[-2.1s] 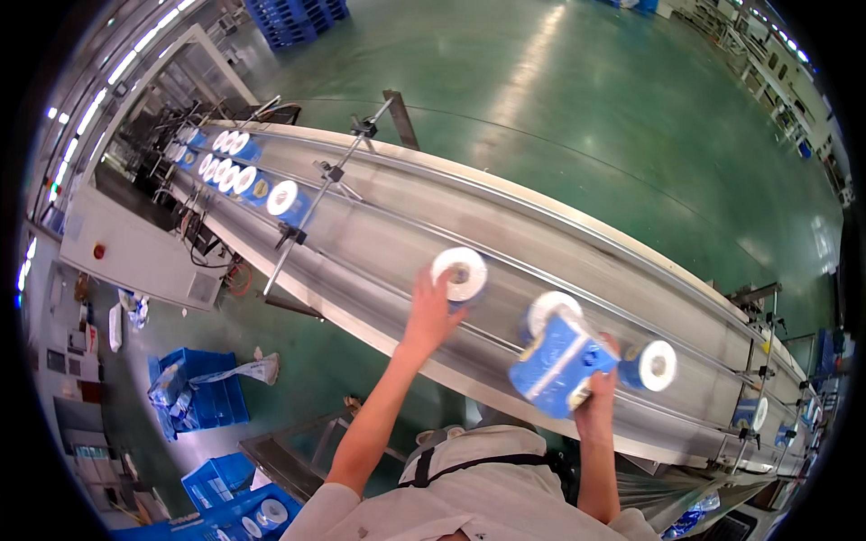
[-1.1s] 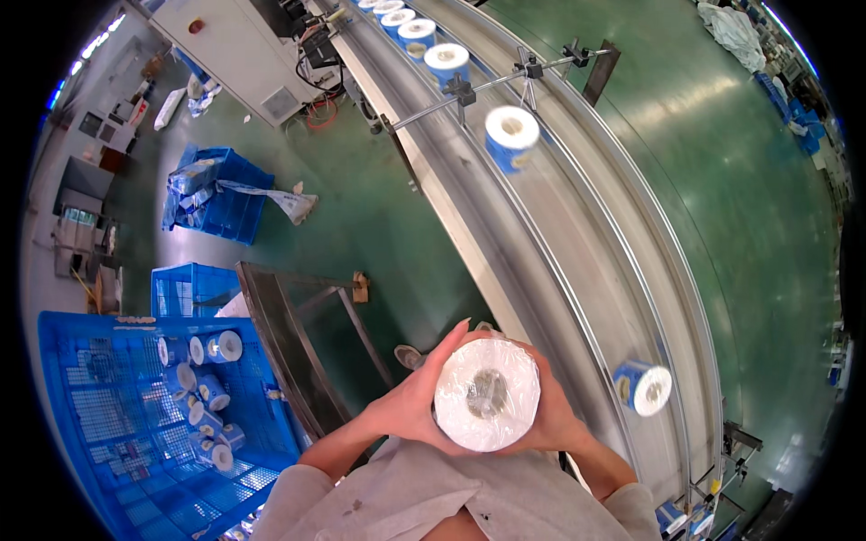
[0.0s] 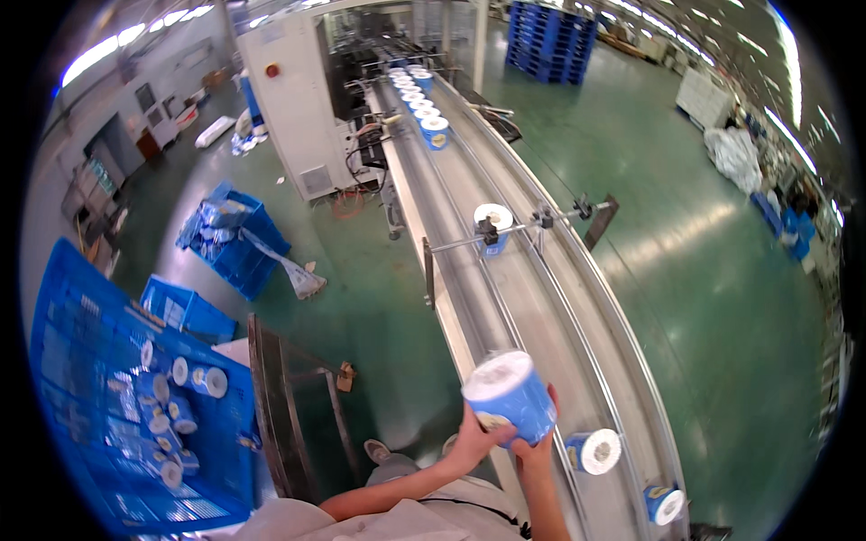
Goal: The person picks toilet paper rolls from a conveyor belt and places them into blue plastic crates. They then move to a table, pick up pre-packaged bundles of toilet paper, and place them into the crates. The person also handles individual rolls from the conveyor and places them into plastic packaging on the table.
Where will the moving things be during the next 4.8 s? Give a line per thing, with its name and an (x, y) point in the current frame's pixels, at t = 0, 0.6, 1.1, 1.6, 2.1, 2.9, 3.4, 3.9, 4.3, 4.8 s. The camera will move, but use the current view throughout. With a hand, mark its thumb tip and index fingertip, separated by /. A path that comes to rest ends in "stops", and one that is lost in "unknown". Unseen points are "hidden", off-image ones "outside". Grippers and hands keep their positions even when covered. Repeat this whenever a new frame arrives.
blue-wrapped toilet paper roll: (164, 469) (164, 469) (164, 469) (171, 465) (216, 421) (586, 397) (533, 312) hidden hidden hidden
blue-wrapped toilet paper roll: (207, 381) (207, 381) (207, 381) (207, 381) (207, 381) (212, 387) (437, 406) (628, 344) hidden hidden
left hand: (516, 429)/(489, 385) (363, 426)/(354, 407) (247, 439)/(234, 432) (186, 476)/(158, 456) (241, 446)/(212, 410) (210, 390)/(209, 389) (421, 413)/(419, 379) (426, 436)/(429, 414) (217, 413)/(196, 409) (170, 418)/(167, 421)
right hand: (510, 440)/(554, 387) (613, 325)/(634, 300) (560, 259)/(575, 235) (372, 347)/(378, 320) (245, 404)/(262, 392) (569, 402)/(608, 389) (429, 443)/(444, 385) (622, 350)/(642, 331) (448, 363)/(463, 348) (309, 414)/(305, 405)

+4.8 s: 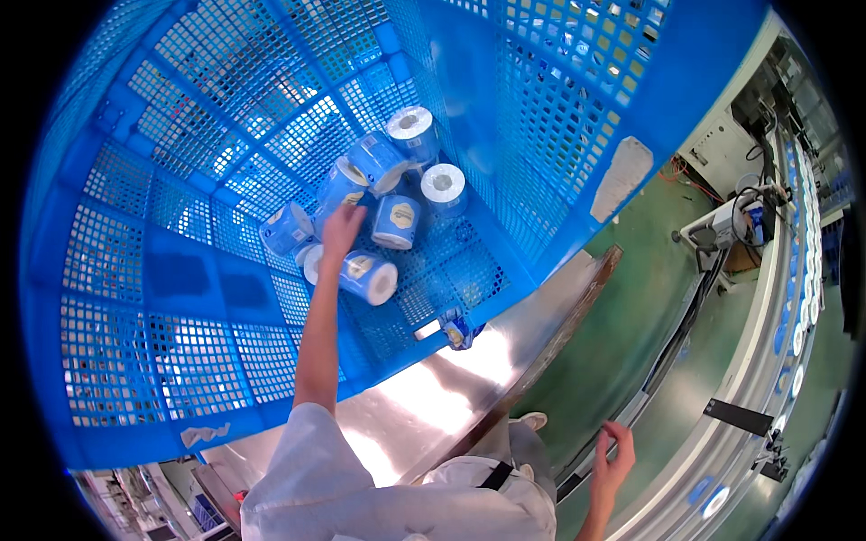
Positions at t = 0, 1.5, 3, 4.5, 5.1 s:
blue-wrapped toilet paper roll: (367, 277) outside hidden hidden hidden
blue-wrapped toilet paper roll: (396, 220) (540, 334) hidden hidden hidden
blue-wrapped toilet paper roll: (318, 265) (318, 265) (318, 265) (637, 478) outside
blue-wrapped toilet paper roll: (286, 229) (286, 229) (286, 229) hidden (458, 301)
left hand: (363, 211)/(351, 205) (535, 335)/(531, 301) (464, 316)/(446, 293) (357, 225)/(340, 201) (466, 279)/(456, 259)
right hand: (602, 438)/(608, 428) outside (726, 514)/(734, 512) (658, 491)/(662, 459) outside

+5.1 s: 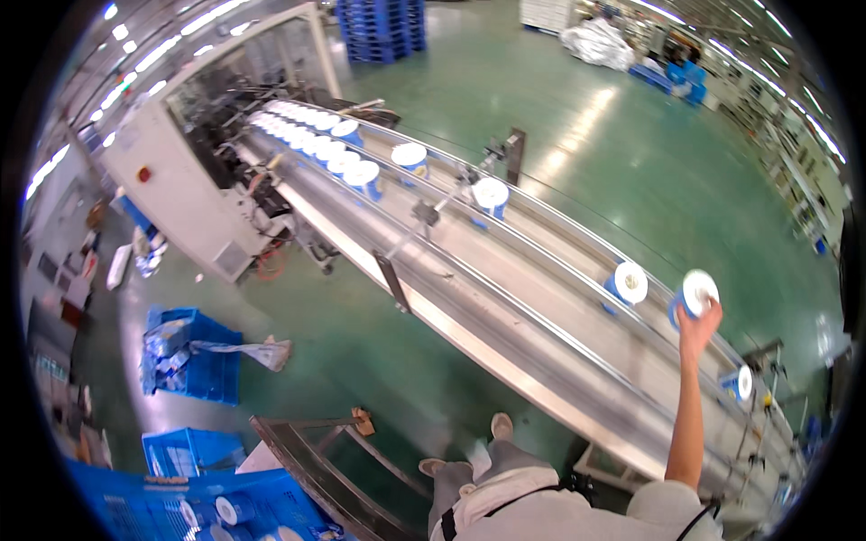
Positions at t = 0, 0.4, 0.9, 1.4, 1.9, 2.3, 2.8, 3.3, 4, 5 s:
blue-wrapped toilet paper roll: (694, 299) (609, 275) (609, 275) hidden hidden hidden hidden hidden hidden hidden
blue-wrapped toilet paper roll: (286, 534) (488, 384) (670, 301) hidden hidden hidden hidden hidden hidden hidden
blue-wrapped toilet paper roll: outside outside outside outside outside outside (280, 524) (353, 493) (451, 399) (515, 262)
blue-wrapped toilet paper roll: outside outside outside outside outside outside outside (261, 528) (292, 526) (639, 258)
left hand: (271, 525)/(269, 521) (462, 420)/(415, 380) (563, 421)/(552, 387) (344, 504)/(332, 498) outside outside (310, 532)/(281, 523) (277, 519)/(247, 523) (290, 522)/(268, 523) (551, 388)/(524, 355)
right hand: (676, 307)/(702, 295) (593, 344)/(601, 302) (647, 309)/(669, 280) (566, 281)/(571, 256) (385, 444)/(380, 429) (335, 492)/(321, 485) (305, 533)/(273, 499) (371, 501)/(333, 459) (467, 425)/(472, 359) (601, 288)/(621, 245)

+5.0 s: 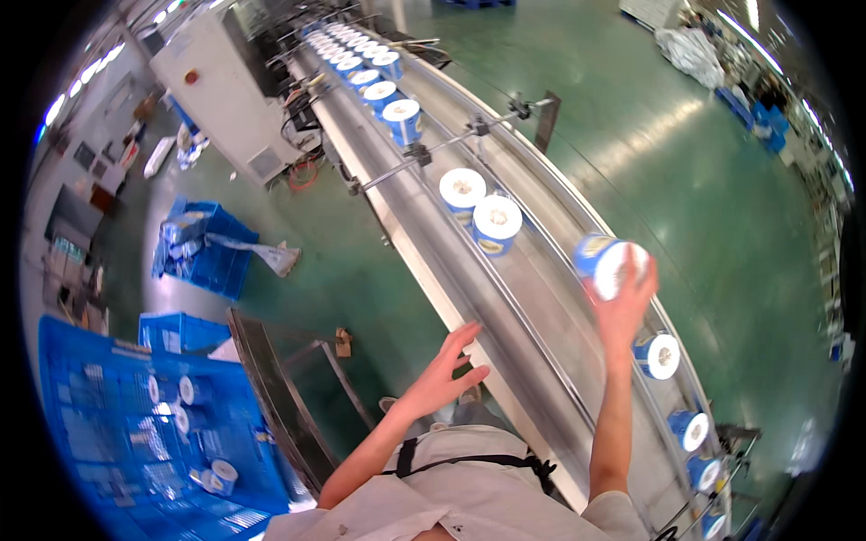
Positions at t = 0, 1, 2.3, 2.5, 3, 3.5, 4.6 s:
blue-wrapped toilet paper roll: (221, 475) (227, 481) (293, 377) (461, 277) (506, 260) (506, 260) hidden
blue-wrapped toilet paper roll: (202, 479) (202, 479) (218, 465) (228, 436) (367, 352) (550, 327) hidden
left hand: (485, 372)/(476, 327) (230, 471)/(211, 480) (231, 464)/(216, 458) (224, 453)/(227, 446) (344, 377)/(351, 337) (465, 387)/(467, 330) (207, 414)/(181, 418)
right hand: (590, 288)/(626, 249) (354, 342)/(343, 319) (310, 406)/(298, 354) (460, 309)/(478, 258) (455, 351)/(475, 297) (563, 333)/(589, 291) (404, 330)/(402, 301)

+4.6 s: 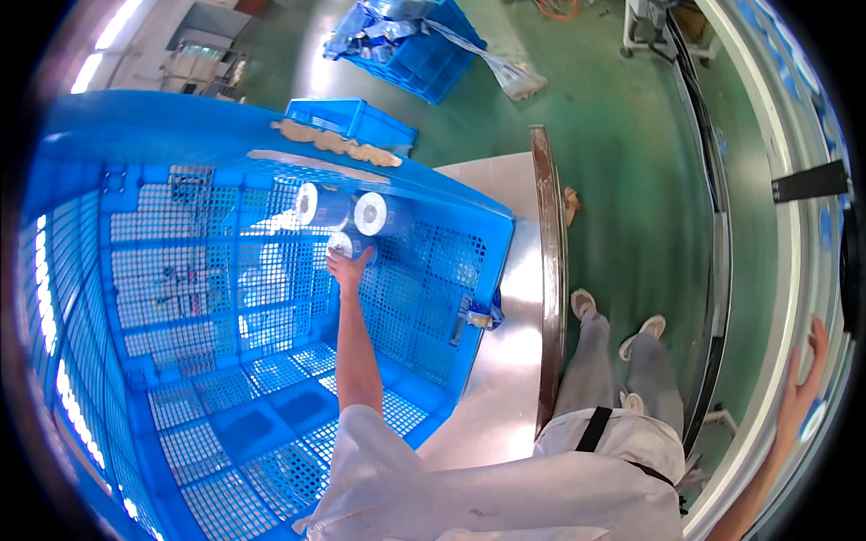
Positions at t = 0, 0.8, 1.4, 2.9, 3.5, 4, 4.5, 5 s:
blue-wrapped toilet paper roll: (346, 248) (453, 304) (539, 361) hidden hidden hidden hidden hidden
blue-wrapped toilet paper roll: (318, 204) (318, 204) (318, 204) (318, 204) (310, 208) (326, 235) (592, 310) (691, 383)
left hand: (369, 252)/(323, 250) (457, 313)/(431, 284) (386, 209)/(353, 196) (693, 354)/(690, 321) (332, 208)/(293, 224) (320, 247)/(316, 242) (437, 252)/(410, 240) (348, 204)/(330, 195)
right hand: (802, 347)/(816, 318) (490, 340)/(459, 295) (524, 383)/(520, 319) unknown

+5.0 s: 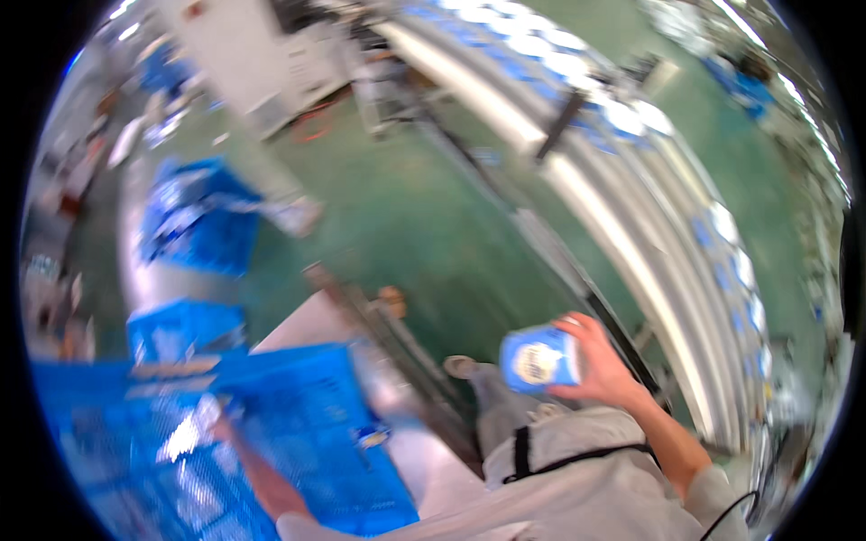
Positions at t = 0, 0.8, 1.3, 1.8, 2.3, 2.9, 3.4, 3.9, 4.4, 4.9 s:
large blue perforated crate: (216, 446) (216, 446) (216, 446) (216, 446) (216, 446) (202, 526) (190, 525) (74, 385) hidden (37, 286)
blue-wrapped toilet paper roll: (541, 360) (688, 227) (702, 141) hidden hidden hidden hidden hidden hidden hidden
blue-wrapped toilet paper roll: (216, 413) (315, 444) (723, 263) hidden hidden hidden hidden hidden hidden hidden
left hand: (222, 398)/(204, 396) (311, 486)/(311, 457) (682, 328)/(664, 289) (662, 373)/(650, 356) (503, 487)/(486, 481) outside outside outside outside (146, 468)/(169, 490)
right hand: (555, 392)/(560, 323) (664, 245)/(682, 223) (717, 290)/(744, 249) (715, 258)/(730, 244) (646, 254)/(643, 226) (446, 314)/(424, 284) (232, 380)/(191, 354) (184, 325)/(156, 323) (110, 265)/(101, 261) (84, 225)/(85, 222)

